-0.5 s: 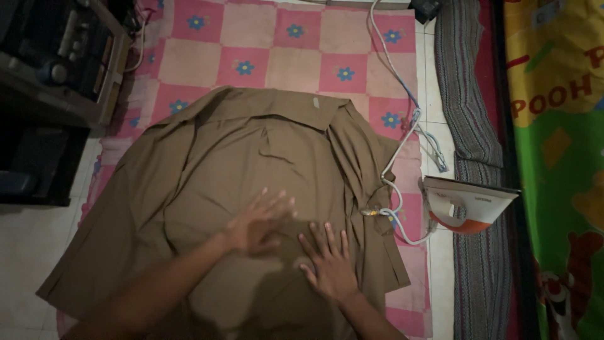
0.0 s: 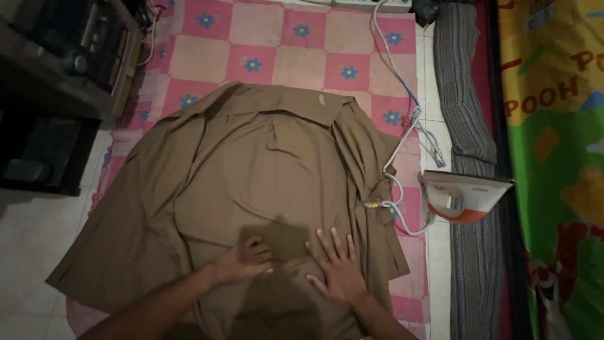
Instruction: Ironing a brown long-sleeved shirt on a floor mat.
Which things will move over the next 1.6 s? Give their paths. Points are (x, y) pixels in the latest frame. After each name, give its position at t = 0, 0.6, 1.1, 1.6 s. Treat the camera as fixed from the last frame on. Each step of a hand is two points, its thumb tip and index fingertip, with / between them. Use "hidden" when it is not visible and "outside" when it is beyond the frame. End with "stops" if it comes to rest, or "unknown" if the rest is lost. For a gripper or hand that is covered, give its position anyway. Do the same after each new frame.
white and orange clothes iron: (463, 195) (463, 195) (558, 165) (585, 78)
left hand: (266, 273)/(269, 266) (269, 304)/(271, 290) (392, 274)/(389, 236) (318, 272)/(320, 260)
right hand: (309, 277)/(308, 242) (445, 226)/(482, 228) (537, 179)/(539, 174) outside/(538, 24)

